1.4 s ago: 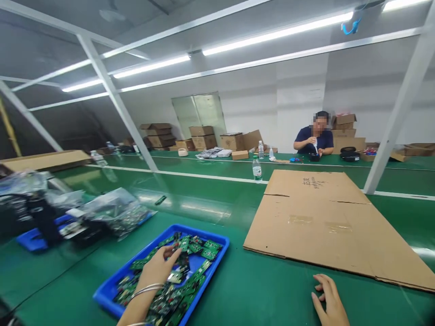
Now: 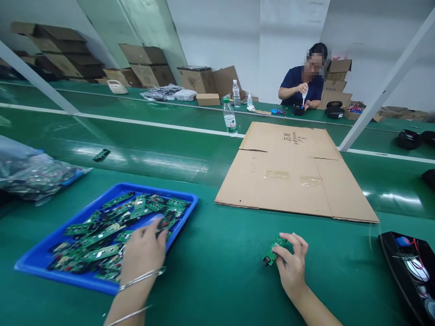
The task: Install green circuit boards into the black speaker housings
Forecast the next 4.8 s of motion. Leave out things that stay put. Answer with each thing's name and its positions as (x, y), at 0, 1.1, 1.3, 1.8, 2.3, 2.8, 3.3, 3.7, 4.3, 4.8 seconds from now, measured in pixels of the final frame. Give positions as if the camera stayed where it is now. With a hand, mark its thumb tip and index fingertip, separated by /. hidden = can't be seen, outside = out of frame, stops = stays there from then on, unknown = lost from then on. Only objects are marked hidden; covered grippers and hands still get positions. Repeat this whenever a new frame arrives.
green circuit board: (275, 251) (253, 243) (253, 243) (253, 244) (254, 243) (253, 243) (254, 246) (254, 247) (256, 261) (255, 257)
left hand: (163, 229)/(165, 219) (257, 240)/(251, 242) (256, 241)/(252, 242) (257, 241)/(253, 242) (258, 241)/(253, 242) (260, 240)/(254, 242) (259, 241)/(254, 248) (258, 240)/(253, 250) (264, 251)/(255, 263) (262, 247)/(256, 259)
right hand: (282, 247)/(272, 251) (271, 249)/(268, 250) (271, 249)/(268, 251) (272, 248)/(270, 252) (271, 249)/(269, 253) (269, 250)/(267, 255) (264, 258)/(262, 263) (264, 258)/(261, 264) (258, 270)/(256, 278) (257, 274)/(257, 273)

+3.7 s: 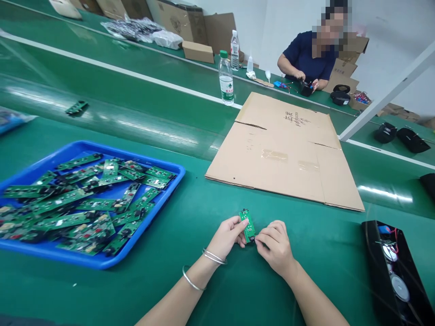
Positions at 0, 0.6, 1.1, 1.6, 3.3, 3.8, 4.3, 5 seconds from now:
green circuit board: (247, 226) (249, 239) (248, 235) (248, 233) hidden hidden hidden (196, 233)
black speaker housing: (305, 88) (305, 88) (305, 88) (305, 88) (296, 129) (278, 156) (282, 173) (273, 240)
left hand: (253, 220)/(246, 229) (258, 231)/(247, 240) (256, 226)/(248, 237) (256, 226)/(249, 235) unknown
right hand: (257, 237)/(254, 242) (250, 248)/(247, 254) (249, 251)/(249, 250) (251, 248)/(247, 250) (288, 144)/(290, 140) (275, 175)/(268, 169) (292, 183)/(287, 183) (273, 273)/(254, 268)

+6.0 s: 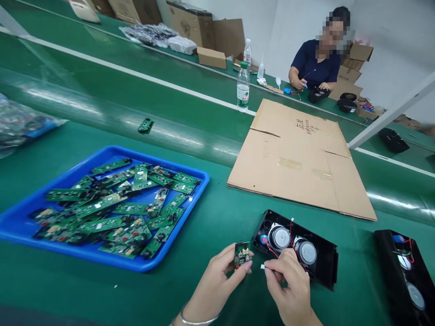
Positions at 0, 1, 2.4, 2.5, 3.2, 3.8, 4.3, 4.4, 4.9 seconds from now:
green circuit board: (242, 256) (249, 273) (261, 278) (263, 279) (271, 253) (278, 250) (281, 257) stops
left hand: (252, 262)/(254, 264) (256, 282)/(256, 262) (268, 289)/(266, 271) (270, 289)/(268, 272) (275, 257)/(271, 245) (283, 256)/(282, 238) (282, 257)/(294, 253) (281, 257)/(294, 254) (279, 256)/(290, 252)
right hand: (270, 265)/(263, 271) (265, 270)/(257, 276) (305, 263)/(302, 262) (304, 267)/(302, 261) (304, 250)/(301, 243) (291, 257)/(285, 261) (291, 257)/(290, 258) (291, 256)/(290, 249) (289, 257)/(286, 257)

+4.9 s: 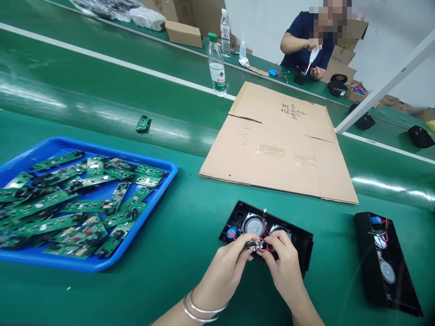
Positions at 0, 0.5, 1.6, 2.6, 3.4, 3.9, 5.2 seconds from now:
green circuit board: (254, 244) (239, 245) (254, 244) (254, 243) (256, 244) (255, 246) (408, 230)
black speaker housing: (267, 235) (267, 235) (267, 235) (267, 235) (267, 235) (267, 235) (386, 237)
left hand: (249, 246)/(262, 242) (243, 247)/(246, 242) (255, 248)/(254, 248) (257, 243)/(257, 247) (256, 246)/(261, 247) (254, 248)/(260, 252) (253, 181)/(253, 179)
right hand: (263, 246)/(260, 247) (258, 247)/(261, 222) (269, 249)/(260, 249) (269, 251)/(262, 255) (266, 250)/(262, 249) (265, 249)/(260, 240) (385, 242)/(411, 250)

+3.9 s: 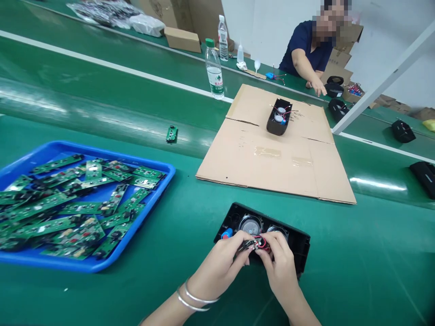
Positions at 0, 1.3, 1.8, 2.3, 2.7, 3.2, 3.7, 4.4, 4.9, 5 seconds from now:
green circuit board: (250, 244) (407, 229) (415, 237) stops
black speaker housing: (262, 236) (386, 236) (391, 240) stops
black speaker housing: (279, 117) (279, 117) (283, 117) (276, 154) (272, 222) stops
green circuit board: (172, 134) (172, 134) (172, 134) (172, 134) (172, 134) (172, 134) (179, 124) (197, 252) (206, 255) (208, 257)
left hand: (250, 247)/(256, 251) (250, 181)/(250, 180) (280, 137)/(280, 130) (265, 174)/(263, 168) (233, 214)/(239, 203) (227, 174)/(235, 162) (208, 135)/(206, 133) (205, 245)/(216, 226) (215, 264)/(229, 243) (215, 266)/(229, 244)
right hand: (262, 248)/(256, 239) (383, 241)/(409, 248) unknown

